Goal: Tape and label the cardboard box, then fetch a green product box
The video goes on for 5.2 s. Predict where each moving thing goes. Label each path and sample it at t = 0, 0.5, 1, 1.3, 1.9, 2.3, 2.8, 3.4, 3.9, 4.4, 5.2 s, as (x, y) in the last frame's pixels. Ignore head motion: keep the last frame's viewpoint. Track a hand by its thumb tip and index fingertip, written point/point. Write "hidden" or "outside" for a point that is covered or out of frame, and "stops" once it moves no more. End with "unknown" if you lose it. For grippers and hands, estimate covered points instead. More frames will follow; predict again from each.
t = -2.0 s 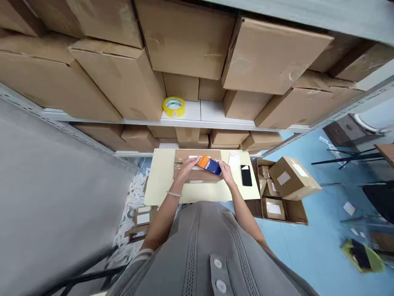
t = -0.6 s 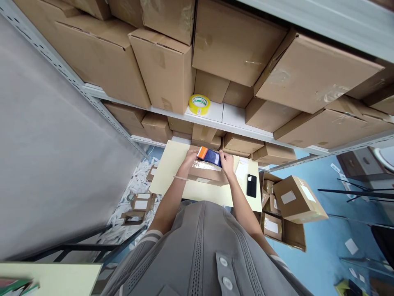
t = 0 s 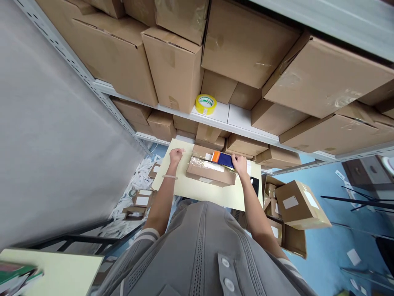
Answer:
orange and blue tape dispenser: (223, 160) (220, 162) (223, 162) (224, 163) (227, 163) (267, 171) (250, 174) (245, 174) hidden hidden (231, 116)
left hand: (184, 149)/(184, 152) (190, 155)/(188, 158) (190, 159)/(188, 161) (194, 152)/(195, 147) (202, 157)/(203, 147) (201, 156)/(201, 147) unknown
right hand: (232, 153)/(231, 163) (229, 155)/(229, 162) (228, 153)/(229, 162) (221, 162)/(229, 165) (223, 165)/(230, 170) (259, 169)/(267, 176) (244, 175)/(252, 176) (236, 171)/(245, 177) unknown

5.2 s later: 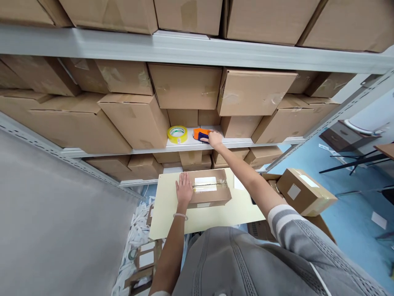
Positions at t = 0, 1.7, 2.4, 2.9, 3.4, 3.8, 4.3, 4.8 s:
flat cardboard shipping box: (206, 188) (199, 194) (197, 185) (196, 186) (198, 187) (199, 186) (199, 190) (200, 191)
right hand: (200, 138)/(209, 137) (229, 196)/(225, 184) (220, 188)/(223, 180) (221, 181)/(226, 177) (214, 199)/(213, 194) (216, 184)/(215, 180) (207, 177)/(207, 172) (223, 197)/(228, 192)

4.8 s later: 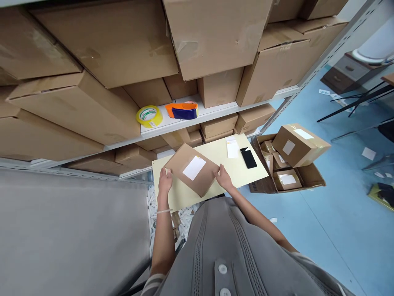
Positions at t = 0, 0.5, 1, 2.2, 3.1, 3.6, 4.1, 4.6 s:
white shipping label: (233, 148) (233, 148) (233, 148) (233, 148) (232, 147) (236, 145) (238, 157) (238, 169)
left hand: (169, 170)/(165, 167) (168, 171)/(167, 169) (184, 188)/(179, 183) (238, 157)/(237, 148) (232, 146)/(231, 144) (232, 146)/(235, 144) (236, 156)/(239, 155) (236, 160)/(234, 162)
right hand: (214, 170)/(220, 164) (214, 171)/(218, 165) (210, 154)/(216, 146) (244, 177)/(243, 173) (249, 166)/(245, 165) (248, 143)/(237, 151) (235, 150)/(234, 151) (236, 157)/(235, 160)

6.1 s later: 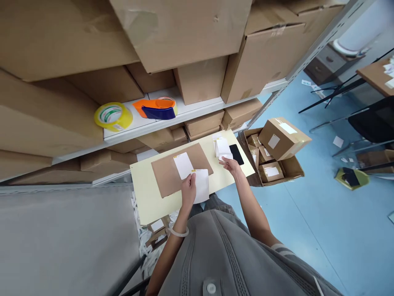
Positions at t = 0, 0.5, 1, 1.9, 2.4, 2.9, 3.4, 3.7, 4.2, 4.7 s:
white shipping label: (201, 186) (186, 190) (173, 192) (164, 190) (162, 195) (162, 197) (81, 266) outside outside outside
left hand: (195, 174)/(194, 184) (176, 179)/(176, 192) (160, 186)/(167, 195) (153, 192)/(161, 187) (151, 194)/(159, 194) (151, 199)/(156, 200) (73, 277)/(83, 271) outside outside outside
right hand: (221, 158)/(222, 158) (218, 157)/(217, 158) (171, 178)/(172, 173) (158, 191)/(151, 190) (156, 196)/(153, 193) (157, 195)/(156, 196) (80, 266)/(81, 270) outside outside outside

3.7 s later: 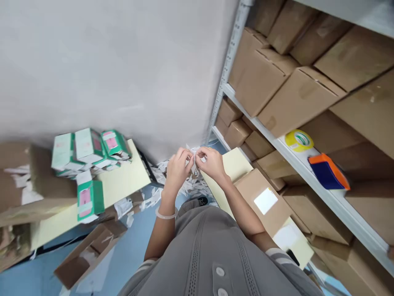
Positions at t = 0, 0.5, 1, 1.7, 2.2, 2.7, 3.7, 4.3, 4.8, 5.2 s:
white shipping label: (193, 160) (173, 162) (193, 147) (210, 145) (228, 146) (211, 150) (283, 181) (268, 201) (265, 200) (265, 199)
label backing paper: hidden (168, 170) (169, 154) (173, 152) (164, 155) hidden hidden hidden hidden hidden
left hand: (194, 158)/(193, 160) (163, 166)/(164, 169) (155, 162)/(157, 163) (153, 157)/(154, 158) (162, 152)/(164, 152) (206, 156)/(204, 152) (273, 175)/(267, 174) (259, 194)/(255, 195) (258, 192)/(254, 191) (255, 190)/(251, 185)
right hand: (197, 157)/(196, 159) (183, 158)/(181, 161) (209, 148)/(206, 150) (230, 146)/(228, 147) (235, 145)/(232, 146) (217, 151)/(215, 153) (293, 196)/(290, 199) (281, 211)/(279, 211) (277, 210)/(276, 211) (273, 213)/(280, 219)

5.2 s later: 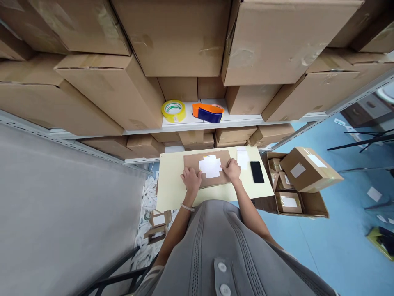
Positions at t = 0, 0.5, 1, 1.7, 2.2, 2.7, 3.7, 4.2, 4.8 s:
flat cardboard shipping box: (208, 169) (207, 169) (207, 172) (281, 208) (261, 208) (198, 196) (172, 166) stops
white shipping label: (210, 167) (210, 167) (209, 170) (285, 203) (263, 202) (197, 189) (168, 163) stops
left hand: (199, 172)/(195, 170) (196, 172)/(191, 163) (192, 175)/(188, 166) (264, 207)/(256, 190) (244, 212)/(235, 197) (181, 210)/(174, 201) unknown
right hand: (222, 166)/(228, 164) (223, 172)/(234, 164) (224, 177)/(232, 176) (311, 222)/(313, 220) (292, 214)/(293, 210) (217, 185)/(220, 182) (179, 211)/(178, 208) (200, 237)/(196, 231) (206, 249)/(203, 243)

